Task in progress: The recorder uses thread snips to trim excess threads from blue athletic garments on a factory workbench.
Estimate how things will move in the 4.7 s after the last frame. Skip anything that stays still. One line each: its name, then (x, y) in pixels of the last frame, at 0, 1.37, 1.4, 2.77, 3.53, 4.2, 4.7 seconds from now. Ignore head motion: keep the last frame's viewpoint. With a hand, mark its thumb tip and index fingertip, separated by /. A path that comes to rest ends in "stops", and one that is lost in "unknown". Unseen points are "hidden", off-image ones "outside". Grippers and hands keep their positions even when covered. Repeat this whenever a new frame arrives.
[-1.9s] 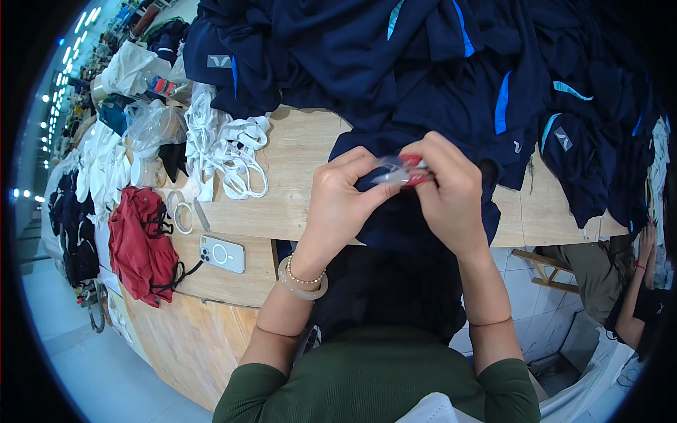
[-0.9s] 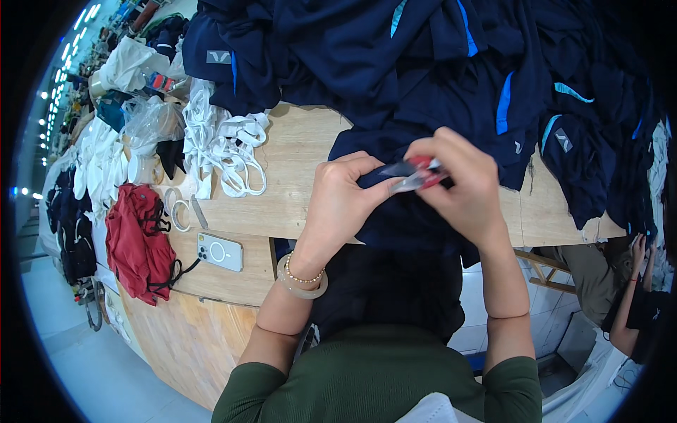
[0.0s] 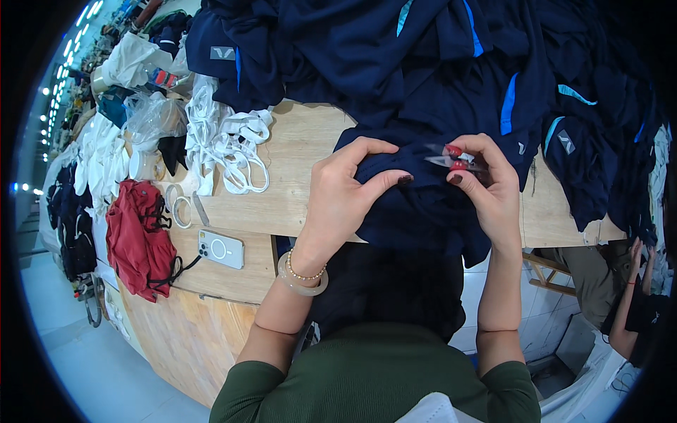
red-handled thread snips: (456, 159) (439, 170) (441, 168) (448, 170) (489, 63) (484, 110) (511, 122)
left hand: (399, 175)/(391, 155) (402, 188)/(395, 170) (402, 188)/(395, 170) (403, 193)/(400, 167) (347, 131)/(355, 136) (354, 136)/(358, 136) (343, 141)/(351, 135)
right hand: (446, 171)/(453, 150) (431, 183)/(445, 163) (432, 183)/(446, 163) (436, 185)/(448, 168) (457, 72)/(447, 82) (467, 112)/(454, 118) (496, 119)/(487, 123)

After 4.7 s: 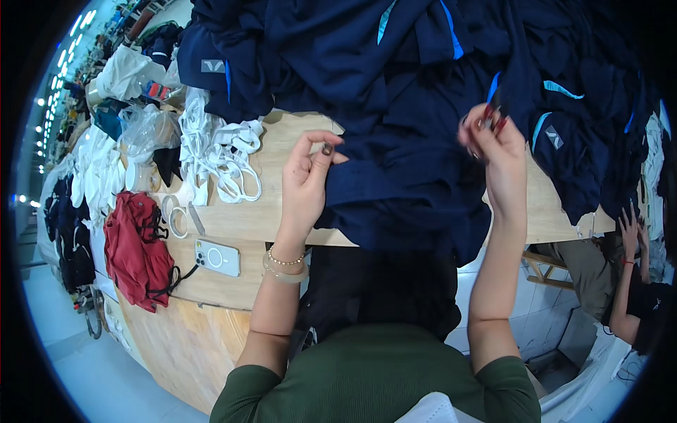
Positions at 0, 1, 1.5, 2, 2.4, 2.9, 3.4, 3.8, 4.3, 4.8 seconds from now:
red-handled thread snips: (493, 122) (508, 173) (512, 175) (487, 131) (508, 174) (418, 162) (421, 158) (416, 183) (378, 212) (367, 206)
navy athletic shorts with blue stripe: (407, 188) (417, 193) (418, 187) (401, 185) (396, 189) (390, 196) (388, 193) (384, 191) stops
left hand: (329, 150)/(337, 144) (342, 203)/(331, 184) (313, 189)/(318, 180) (284, 135)/(298, 132) (304, 192)/(302, 179) (334, 199)/(332, 182) (354, 196)/(348, 180) (328, 188)/(328, 190) stops
right hand: (478, 120)/(469, 124) (486, 172)/(485, 173) (490, 174)/(486, 172) (475, 131)/(467, 126) (483, 182)/(470, 175) (407, 165)/(392, 163) (410, 166)/(395, 163) (418, 179)/(402, 192) (375, 221)/(385, 220) (367, 214)/(384, 212)

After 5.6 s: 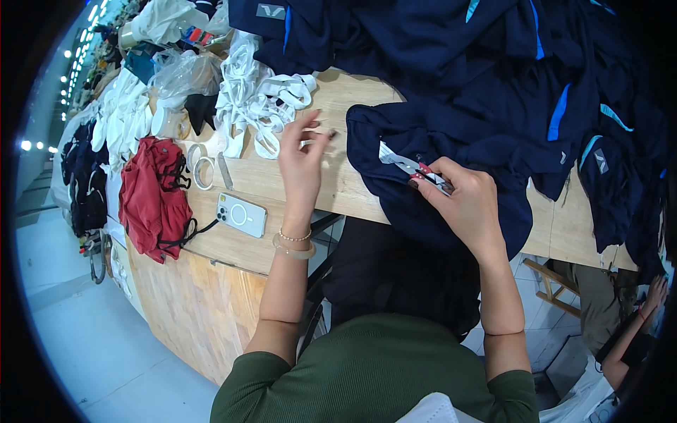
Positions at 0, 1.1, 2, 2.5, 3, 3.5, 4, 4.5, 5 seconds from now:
red-handled thread snips: (423, 172) (369, 135) (501, 117) (503, 125) (430, 142) (406, 141) (401, 138) (432, 132) (432, 133)
left hand: (324, 132)/(316, 115) (333, 128)/(339, 122) (404, 133)/(399, 121) (363, 128)/(364, 128) (348, 118)/(353, 122) (350, 129)/(352, 134) (355, 136)/(356, 142) (367, 135)/(363, 134) (377, 148)/(373, 145)
right hand: (418, 182)/(433, 181) (365, 145)/(382, 142) (507, 119)/(485, 118) (507, 129)/(489, 127) (440, 142)/(430, 154) (407, 134)/(402, 156) (402, 132)/(399, 156) (436, 126)/(423, 148) (438, 127)/(425, 149)

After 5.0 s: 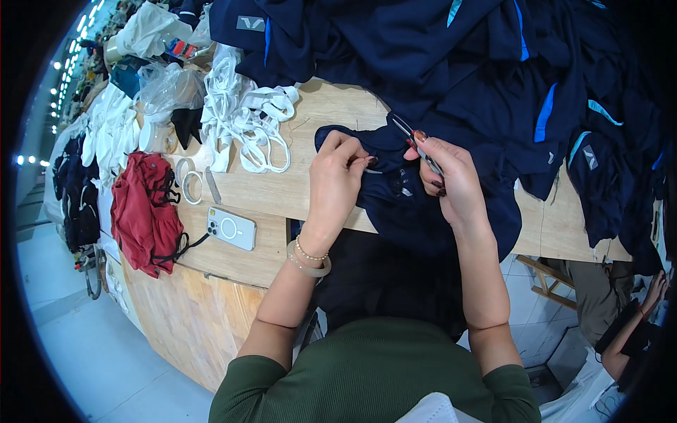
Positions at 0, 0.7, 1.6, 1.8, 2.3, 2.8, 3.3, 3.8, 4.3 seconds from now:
red-handled thread snips: (416, 142) (389, 161) (475, 148) (467, 158) (462, 156) (447, 151) (443, 160) (434, 155) (432, 150)
left hand: (362, 158)/(358, 156) (356, 164)/(356, 165) (399, 144)/(395, 126) (407, 152)/(408, 118) (405, 155)/(400, 136) (396, 141)/(394, 133) (398, 132)/(399, 129) (393, 136)/(396, 127) (399, 147)/(400, 133)
right hand: (421, 135)/(409, 158) (392, 158)/(390, 178) (488, 140)/(456, 155) (480, 149)/(450, 167) (472, 153)/(449, 165) (442, 159)/(455, 159) (440, 161)/(452, 166) (435, 160)/(445, 158) (433, 155)/(444, 153)

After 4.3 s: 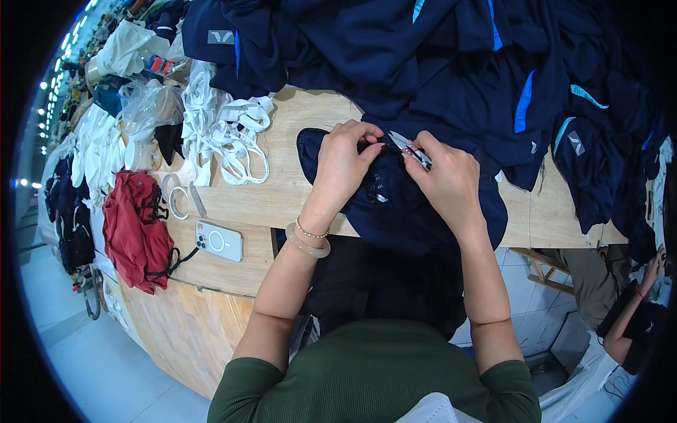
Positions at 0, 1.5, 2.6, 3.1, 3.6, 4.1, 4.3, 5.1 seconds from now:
red-handled thread snips: (409, 149) (412, 155) (516, 163) (504, 169) (506, 170) (503, 177) (505, 177) (500, 156)
navy athletic shorts with blue stripe: (408, 180) (410, 181) (416, 184) (443, 197) (447, 197) (444, 195) (438, 191) (431, 189)
left hand: (377, 148)/(377, 135) (375, 133)/(377, 129) (309, 134)/(300, 122) (448, 168)/(454, 156) (432, 196)/(436, 196) (467, 153)/(465, 148) (421, 98)/(425, 91) (376, 143)/(384, 115)
right hand: (410, 154)/(421, 152) (410, 158)/(423, 158) (511, 159)/(506, 156) (483, 160)/(477, 162) (481, 166)/(481, 168) (476, 173)/(475, 175) (483, 171)/(480, 165) (484, 151)/(470, 154)

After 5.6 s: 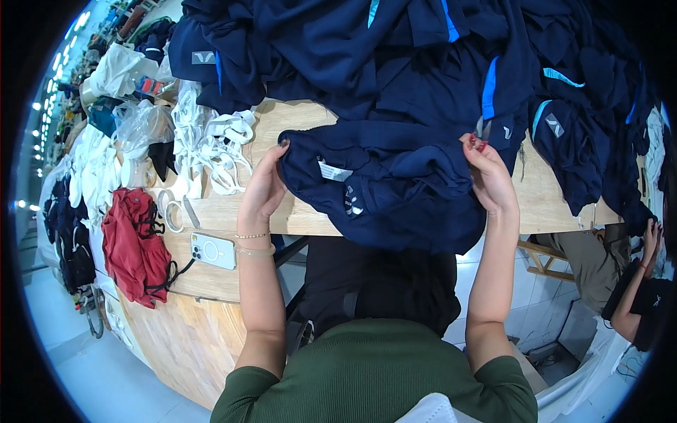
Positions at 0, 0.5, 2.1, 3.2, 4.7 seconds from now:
red-handled thread snips: (479, 141) (499, 131) hidden (511, 146) (504, 177)
navy athletic shorts with blue stripe: (394, 182) (394, 181) (414, 163) (410, 174) (401, 177)
left hand: (276, 144)/(293, 143) (271, 142)/(284, 136) (214, 133)/(272, 85) (298, 145)/(280, 106) (300, 177)/(292, 179)
right hand: (464, 139)/(456, 141) (498, 133)/(489, 121) (530, 144)/(529, 120) (481, 150)/(482, 125) (492, 180)/(504, 163)

